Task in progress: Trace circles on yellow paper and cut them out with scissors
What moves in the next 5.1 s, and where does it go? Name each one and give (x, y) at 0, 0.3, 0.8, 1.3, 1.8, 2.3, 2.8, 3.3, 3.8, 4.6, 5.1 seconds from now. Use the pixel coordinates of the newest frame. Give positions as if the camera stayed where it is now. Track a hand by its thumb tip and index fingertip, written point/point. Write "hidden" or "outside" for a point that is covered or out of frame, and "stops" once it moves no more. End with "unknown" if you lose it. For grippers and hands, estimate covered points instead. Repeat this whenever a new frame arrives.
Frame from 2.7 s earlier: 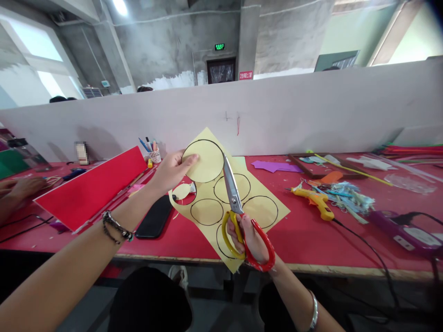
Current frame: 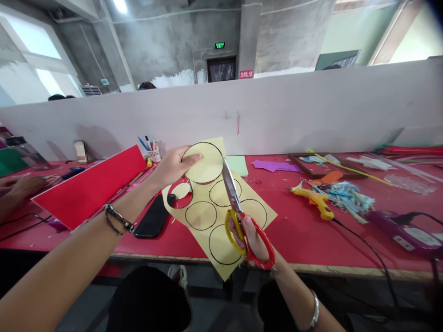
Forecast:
left hand: (204, 156)/(200, 162) (202, 156)/(202, 162) (203, 155)/(204, 158) (202, 160)/(202, 162) (203, 160)/(203, 163) (210, 170)/(214, 167) (213, 172)/(201, 182) (209, 175)/(196, 181) (210, 175)/(190, 184) (213, 170)/(206, 177) (211, 167)/(203, 177)

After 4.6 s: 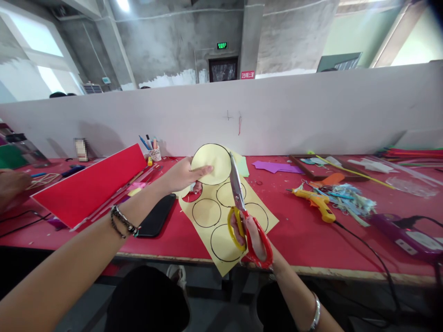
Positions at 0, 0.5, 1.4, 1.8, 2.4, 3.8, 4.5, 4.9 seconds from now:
left hand: (215, 170)/(208, 177) (213, 167)/(205, 176) (214, 166)/(205, 173) (216, 167)/(206, 173) (209, 155)/(208, 158) (214, 160)/(206, 168) (215, 166)/(207, 170) (214, 164)/(204, 171)

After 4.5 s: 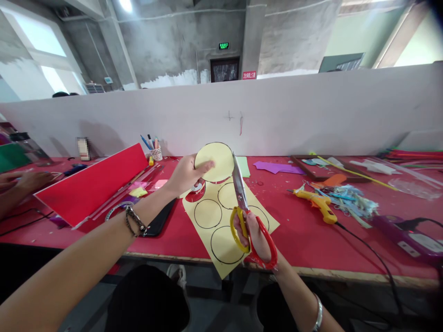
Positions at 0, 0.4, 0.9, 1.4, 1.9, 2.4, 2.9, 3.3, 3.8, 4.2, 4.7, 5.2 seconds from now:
red and yellow handled scissors: (243, 205) (243, 206) (242, 206) (241, 206) (249, 204) (263, 203) (259, 202) (256, 202) (235, 214) (228, 215) (225, 218) (224, 217)
yellow paper circle: (214, 161) (214, 161) (213, 166) (211, 166) (205, 181) (221, 208) (226, 208) (232, 208) (194, 189) (185, 186) (182, 185) (181, 185)
left hand: (216, 165)/(209, 169) (216, 164)/(205, 171) (216, 169)/(206, 173) (215, 171)/(205, 173) (205, 182)/(198, 191) (223, 206)/(219, 210) (236, 217)/(234, 228) (238, 213)/(240, 224) (207, 193)/(209, 212) (201, 190)/(203, 205) (197, 187)/(201, 197) (196, 187)/(199, 198)
right hand: (247, 210)/(236, 225) (245, 209)/(238, 227) (245, 210)/(238, 226) (243, 209)/(239, 227) (248, 205)/(241, 222) (235, 212)/(242, 214) unknown

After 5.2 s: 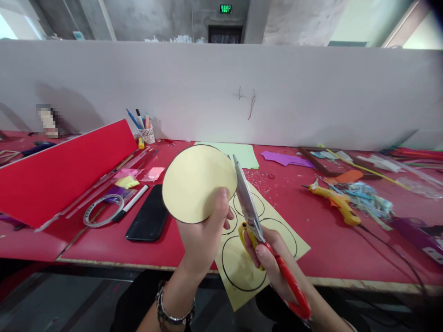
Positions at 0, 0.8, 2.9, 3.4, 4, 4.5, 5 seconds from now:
red and yellow handled scissors: (255, 228) (264, 221) (250, 249) (248, 249) (250, 251) stops
yellow paper circle: (199, 184) (204, 181) (180, 204) (182, 204) (178, 206) (176, 205) (181, 208)
left hand: (223, 188)/(229, 205) (226, 189)/(230, 207) (213, 195)/(224, 211) (220, 200)/(222, 206) (218, 197)/(223, 206) (217, 195)/(219, 208) (223, 200)/(222, 214)
right hand: (251, 244)/(254, 254) (262, 233)/(262, 250) (262, 295)/(242, 269) (261, 293)/(237, 265) (260, 298)/(243, 269) (260, 289)/(250, 272) (265, 286)/(245, 276)

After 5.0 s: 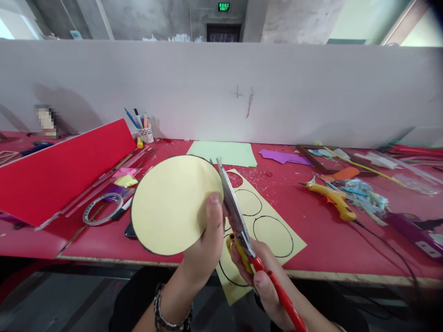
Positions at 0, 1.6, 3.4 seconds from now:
red and yellow handled scissors: (245, 244) hidden (254, 235)
yellow paper circle: (177, 204) (183, 195) (189, 184)
left hand: (217, 196)/(217, 210) (212, 193)/(218, 224) (219, 196)/(210, 228)

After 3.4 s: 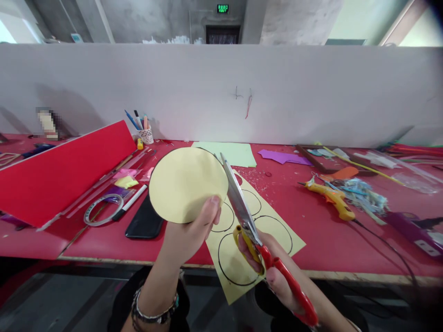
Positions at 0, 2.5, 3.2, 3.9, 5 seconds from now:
left hand: (218, 196)/(209, 227) (215, 194)/(212, 224) (217, 197)/(212, 227) (218, 199)/(212, 228) (207, 190)/(205, 223)
right hand: (269, 278)/(254, 259) (269, 270)/(253, 256) (267, 268)/(257, 257) (264, 261)/(256, 257) unknown

